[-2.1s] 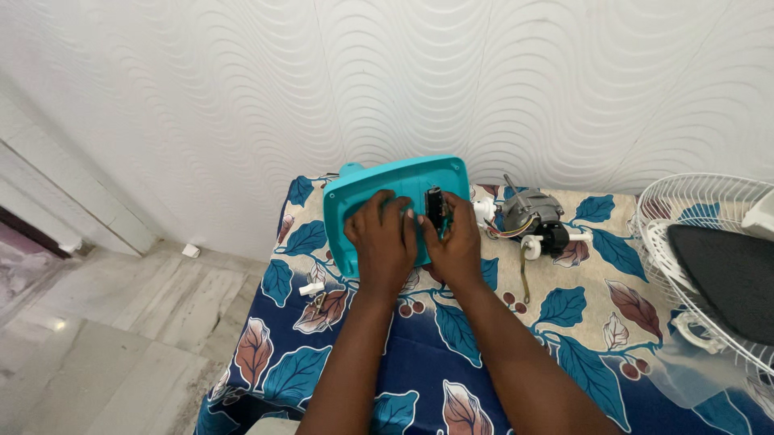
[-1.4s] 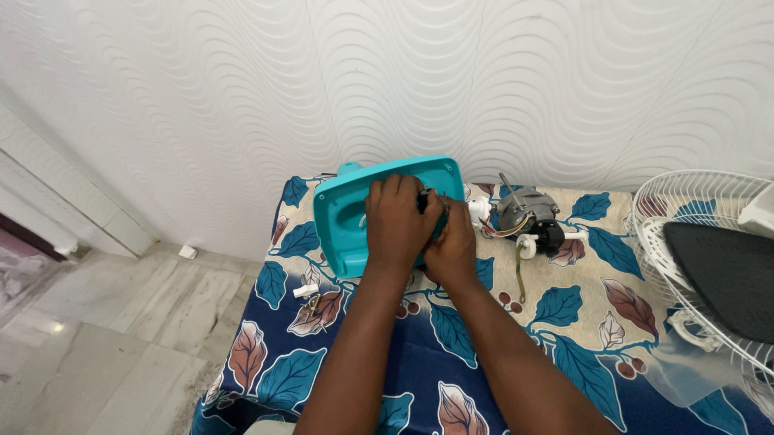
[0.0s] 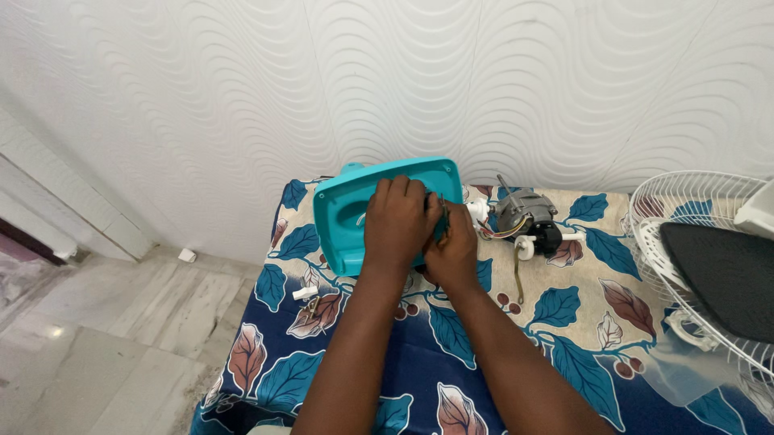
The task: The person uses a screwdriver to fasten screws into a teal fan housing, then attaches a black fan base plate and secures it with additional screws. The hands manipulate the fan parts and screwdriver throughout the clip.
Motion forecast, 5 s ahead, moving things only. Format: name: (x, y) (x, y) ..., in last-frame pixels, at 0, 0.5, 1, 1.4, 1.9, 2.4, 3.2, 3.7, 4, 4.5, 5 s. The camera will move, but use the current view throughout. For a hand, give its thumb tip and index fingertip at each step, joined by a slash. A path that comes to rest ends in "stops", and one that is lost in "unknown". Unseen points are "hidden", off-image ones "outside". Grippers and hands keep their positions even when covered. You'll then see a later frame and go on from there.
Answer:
green screwdriver: hidden (442, 226) (444, 226) (445, 226) (446, 225) (444, 225) (461, 227) (458, 236) (460, 237) hidden hidden
left hand: (435, 197)/(419, 199) (432, 198)/(422, 193) (424, 199)/(420, 189) (420, 209)/(420, 182) (423, 204)/(425, 181) (423, 201)/(426, 184) (424, 190)/(421, 184) (423, 199)/(421, 180) (423, 214)/(416, 187) (418, 218)/(412, 201) (409, 227)/(404, 210)
right hand: (426, 222)/(436, 201) (428, 222)/(438, 195) (425, 221)/(435, 197) (426, 221)/(436, 197) (427, 220)/(434, 197) (428, 222)/(436, 193) (448, 214)/(451, 199) (441, 219)/(450, 242) (444, 221)/(452, 242) (451, 226)/(458, 248) (452, 235)/(460, 255)

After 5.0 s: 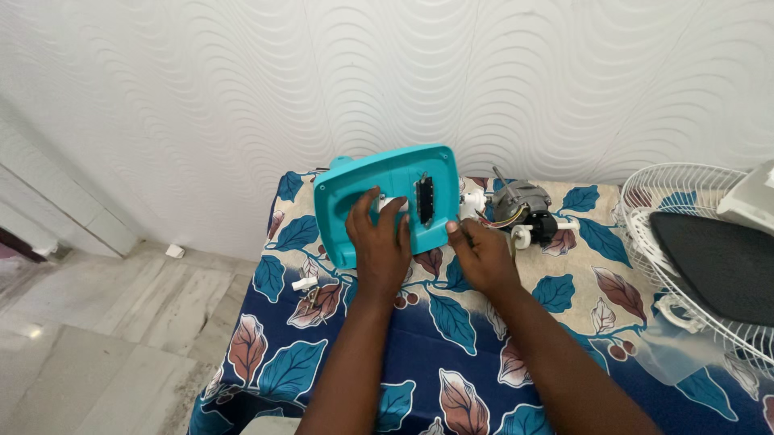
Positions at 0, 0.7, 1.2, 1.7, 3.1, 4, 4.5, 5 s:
black fan base plate: (722, 265) (722, 265) (722, 265) (722, 265) (722, 265) (722, 265) (722, 265) outside
green screwdriver: hidden (461, 255) (435, 264) (438, 272) (415, 319) (405, 294) stops
left hand: (406, 218)/(401, 201) (417, 272)/(415, 265) (427, 279)/(425, 266) (436, 292)/(428, 277) (418, 271)/(425, 262) (493, 241)/(487, 225) (614, 249)/(623, 229) (698, 279)/(693, 269)
right hand: (449, 226)/(457, 246) (470, 220)/(458, 238) (439, 240)/(448, 260) (467, 268)/(454, 257) (451, 266)/(448, 252) (503, 234)/(505, 223) (650, 229)/(656, 221) (694, 284)/(719, 276)

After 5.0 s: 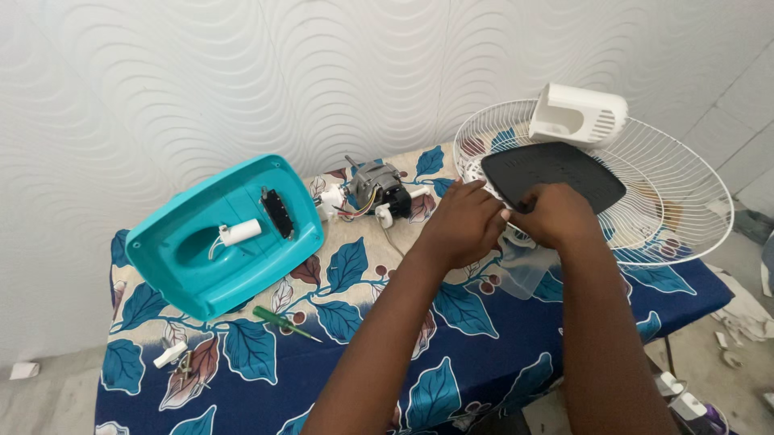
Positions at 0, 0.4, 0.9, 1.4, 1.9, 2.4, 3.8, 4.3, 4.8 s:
black fan base plate: (554, 178) (549, 177) (511, 170) (429, 212) (363, 244) (281, 232) (230, 249) (222, 191) (224, 245)
left hand: (503, 216)/(500, 208) (505, 203)/(506, 200) (449, 166)/(445, 157) (350, 213)/(358, 218) (280, 252)/(301, 238) (167, 286)/(242, 293) (134, 306)/(135, 302) (172, 291)/(153, 291) (151, 299)/(138, 276)
right hand: (511, 219)/(526, 205) (511, 213)/(532, 215) (485, 213)/(487, 200) (416, 232)/(437, 205) (402, 226)/(422, 187) (320, 208)/(341, 178) (306, 221)/(308, 201) (305, 229)/(307, 212) (293, 237)/(305, 202)

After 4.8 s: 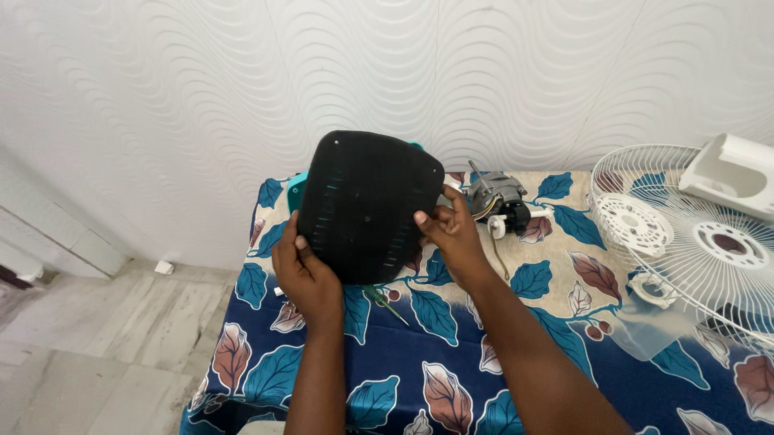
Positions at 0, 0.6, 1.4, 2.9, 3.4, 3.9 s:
teal fan housing: (299, 191) (299, 191) (299, 191) (346, 164) stops
black fan base plate: (368, 208) (386, 186) (366, 204) (355, 214) stops
left hand: (302, 236)/(295, 214) (311, 229)/(298, 221) (304, 238)/(292, 230) (297, 232)/(274, 217) (303, 226)/(284, 216) (307, 227)/(292, 223)
right hand: (420, 217)/(435, 188) (442, 203)/(449, 189) (426, 212)/(441, 189) (421, 220)/(433, 208) (428, 213)/(432, 199) (418, 225)/(427, 196)

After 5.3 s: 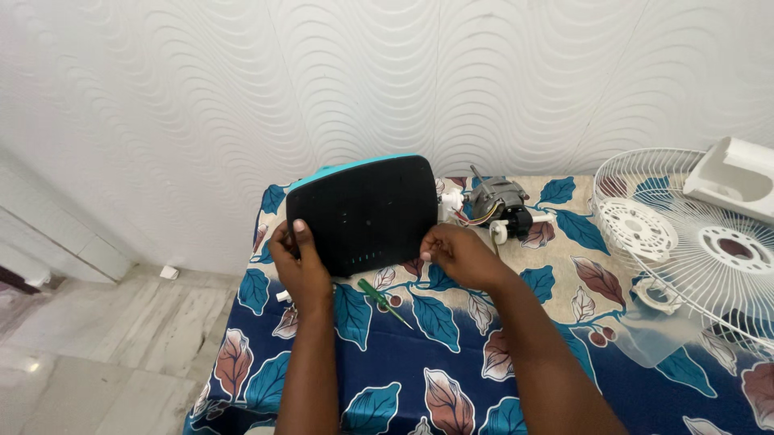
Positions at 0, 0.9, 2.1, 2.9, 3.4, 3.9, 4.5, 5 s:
teal fan housing: (352, 167) (342, 168) (316, 157) (346, 166) stops
black fan base plate: (363, 216) (356, 216) (343, 205) (362, 216) stops
left hand: (298, 220)/(294, 221) (287, 211)/(302, 223) (262, 214)/(287, 209) (316, 209)/(309, 215) stops
right hand: (423, 256)/(425, 252) (431, 212)/(434, 209) (422, 217)/(411, 217) (455, 216)/(448, 199) (453, 223)/(449, 198) (448, 225)/(446, 197) (448, 211)/(456, 196) (451, 207)/(450, 202)

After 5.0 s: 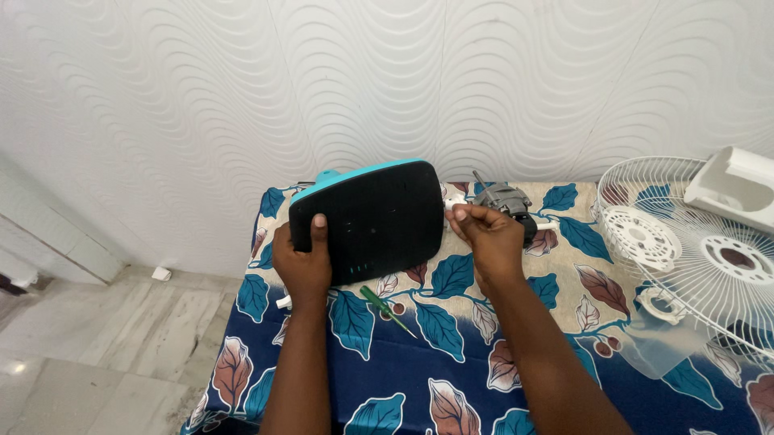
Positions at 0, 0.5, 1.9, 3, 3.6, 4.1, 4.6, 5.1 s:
teal fan housing: (352, 173) (352, 173) (350, 174) (353, 172) (348, 173) (340, 174) (338, 186) (343, 193)
green screwdriver: (385, 308) (385, 308) (385, 308) (385, 308) (385, 308) (380, 301) (445, 206) (465, 194)
left hand: (322, 217)/(315, 225) (321, 217)/(315, 226) (320, 217)/(313, 225) (323, 218)/(315, 226) (322, 217)/(312, 226) (320, 216)/(304, 220) (332, 224)/(304, 220) (336, 230)/(309, 228)
right hand: (457, 213)/(455, 208) (449, 212)/(451, 203) (421, 173)/(425, 166) (424, 171)/(417, 161) (414, 218)/(435, 191) (383, 317)/(389, 299) (440, 215)/(446, 196) (453, 205)/(464, 188)

